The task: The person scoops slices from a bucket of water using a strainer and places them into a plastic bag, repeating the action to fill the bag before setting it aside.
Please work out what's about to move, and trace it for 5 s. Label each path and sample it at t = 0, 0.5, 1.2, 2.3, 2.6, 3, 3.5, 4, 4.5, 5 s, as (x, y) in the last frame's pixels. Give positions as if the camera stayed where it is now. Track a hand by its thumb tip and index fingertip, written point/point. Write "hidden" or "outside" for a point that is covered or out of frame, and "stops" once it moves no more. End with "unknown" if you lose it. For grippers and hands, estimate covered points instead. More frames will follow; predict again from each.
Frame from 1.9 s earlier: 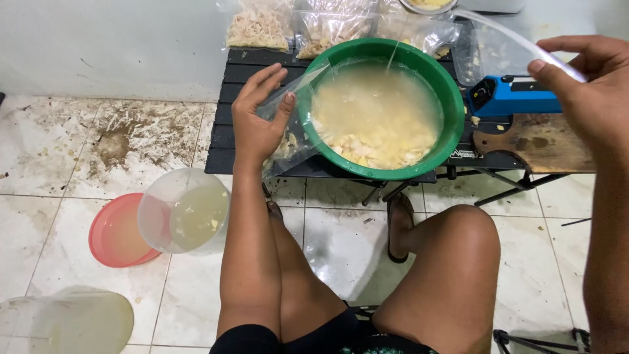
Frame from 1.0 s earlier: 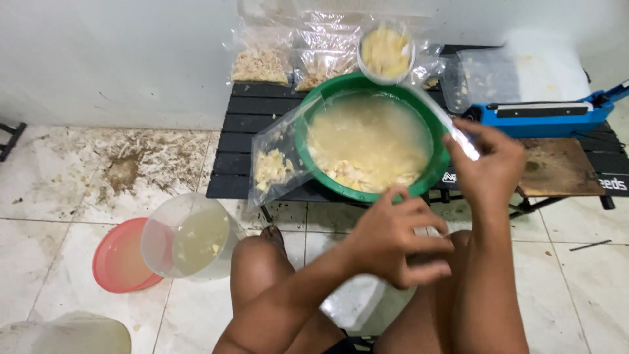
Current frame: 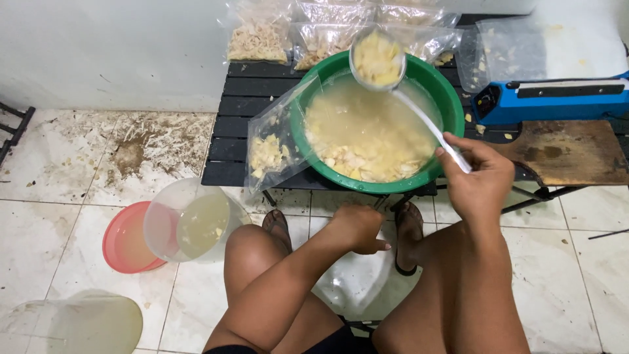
metal strainer ladle: (382, 67) (385, 85) (403, 51) (406, 42) (408, 43) (378, 86) (376, 109) (376, 109) (372, 111) (374, 106)
right hand: (440, 152)/(446, 136) (442, 158)/(445, 143) (448, 148)/(457, 133) (449, 148)/(457, 134) (452, 152)/(460, 142) (439, 160)/(440, 149) (436, 169)/(433, 159) (438, 162)/(435, 154) (433, 160)/(429, 152) (436, 159)/(431, 150)

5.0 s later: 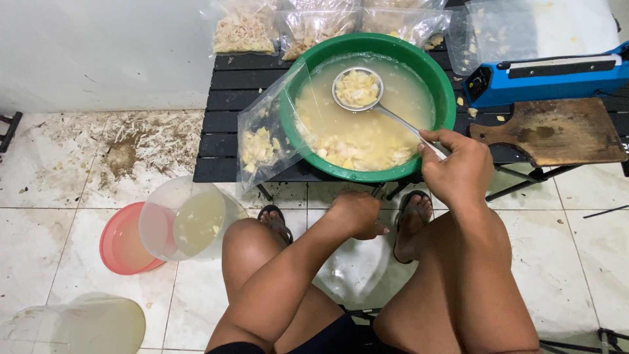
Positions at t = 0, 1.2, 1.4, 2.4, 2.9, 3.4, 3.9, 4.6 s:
metal strainer ladle: (363, 93) (381, 50) (384, 43) (395, 32) (379, 47) (391, 43) (382, 58) (393, 38)
right hand: (427, 145)/(422, 135) (439, 134)/(445, 121) (442, 132)/(447, 117) (455, 133)/(465, 121) (452, 140)/(461, 131) (455, 139)/(463, 130) (447, 141)/(454, 130) (453, 136)/(463, 124)

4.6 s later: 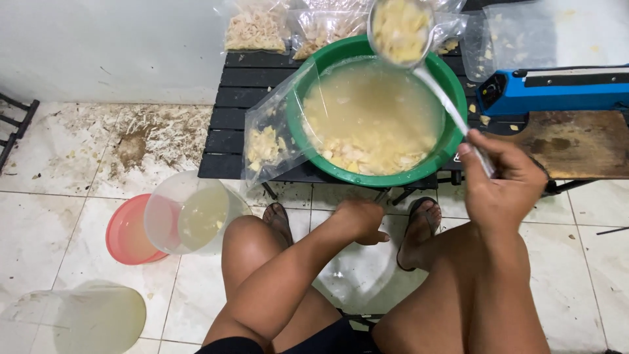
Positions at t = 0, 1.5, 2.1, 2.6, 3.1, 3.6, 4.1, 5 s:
metal strainer ladle: (406, 40) (395, 45) (382, 73) (383, 47) (410, 35) (398, 38) (410, 34) (400, 40)
right hand: (463, 144)/(474, 132) (452, 147)/(456, 133) (447, 152)/(455, 146) (443, 150)/(451, 145) (463, 151)/(467, 144) (458, 151)/(459, 164) (461, 147)/(464, 162) (460, 148)/(454, 153)

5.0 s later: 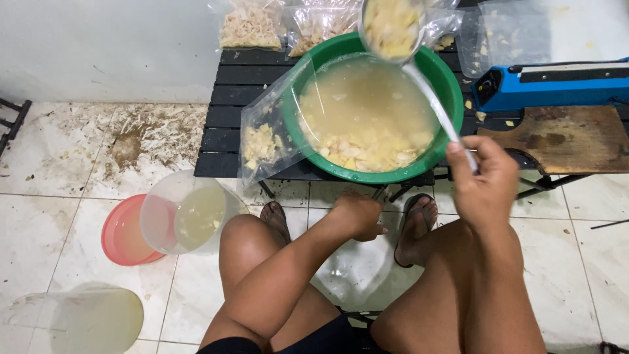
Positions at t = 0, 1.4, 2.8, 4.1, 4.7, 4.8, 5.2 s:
metal strainer ladle: (396, 35) (380, 63) (381, 70) (388, 49) (381, 67) (401, 29) (383, 44)
right hand: (457, 143)/(450, 148) (436, 145)/(429, 145) (436, 147)/(431, 147) (449, 141)/(441, 145) (442, 148)/(436, 150) (449, 141)/(442, 144) (444, 144)/(440, 145)

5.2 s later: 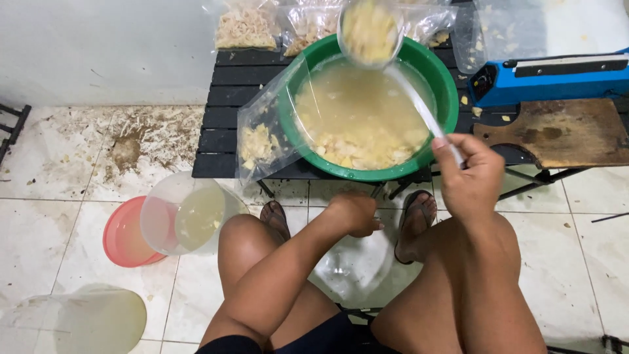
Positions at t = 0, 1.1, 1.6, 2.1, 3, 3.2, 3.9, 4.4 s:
metal strainer ladle: (375, 41) (391, 26) (381, 54) (370, 71) (378, 62) (406, 15) (379, 62) (374, 75)
left hand: (381, 225)/(361, 224) (383, 226)/(366, 218) (386, 230)/(374, 219) stops
right hand: (438, 140)/(435, 141) (446, 139)/(439, 141) (443, 139)/(441, 139) (430, 144)/(429, 143) (435, 144)/(432, 144) (456, 136)/(451, 136) (432, 143)/(426, 150) (428, 146)/(423, 154)

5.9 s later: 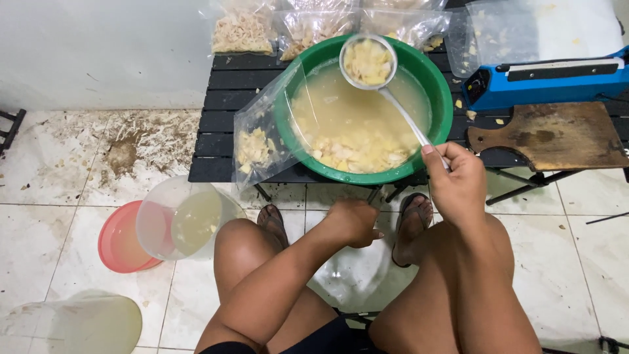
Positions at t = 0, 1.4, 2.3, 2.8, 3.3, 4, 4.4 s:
metal strainer ladle: (371, 69) (373, 57) (398, 23) (399, 19) (402, 17) (381, 67) (388, 74)
left hand: (382, 235)/(370, 220) (382, 232)/(364, 226) (382, 234)/(370, 221) (382, 234)/(370, 222) (383, 236)/(371, 220) (391, 235)/(381, 215) (334, 193)/(328, 176)
right hand: (432, 148)/(426, 164) (431, 148)/(425, 161) (445, 144)/(434, 154) (446, 142)/(433, 152) (447, 143)/(436, 151) (435, 148)/(426, 158) (443, 148)/(434, 161)

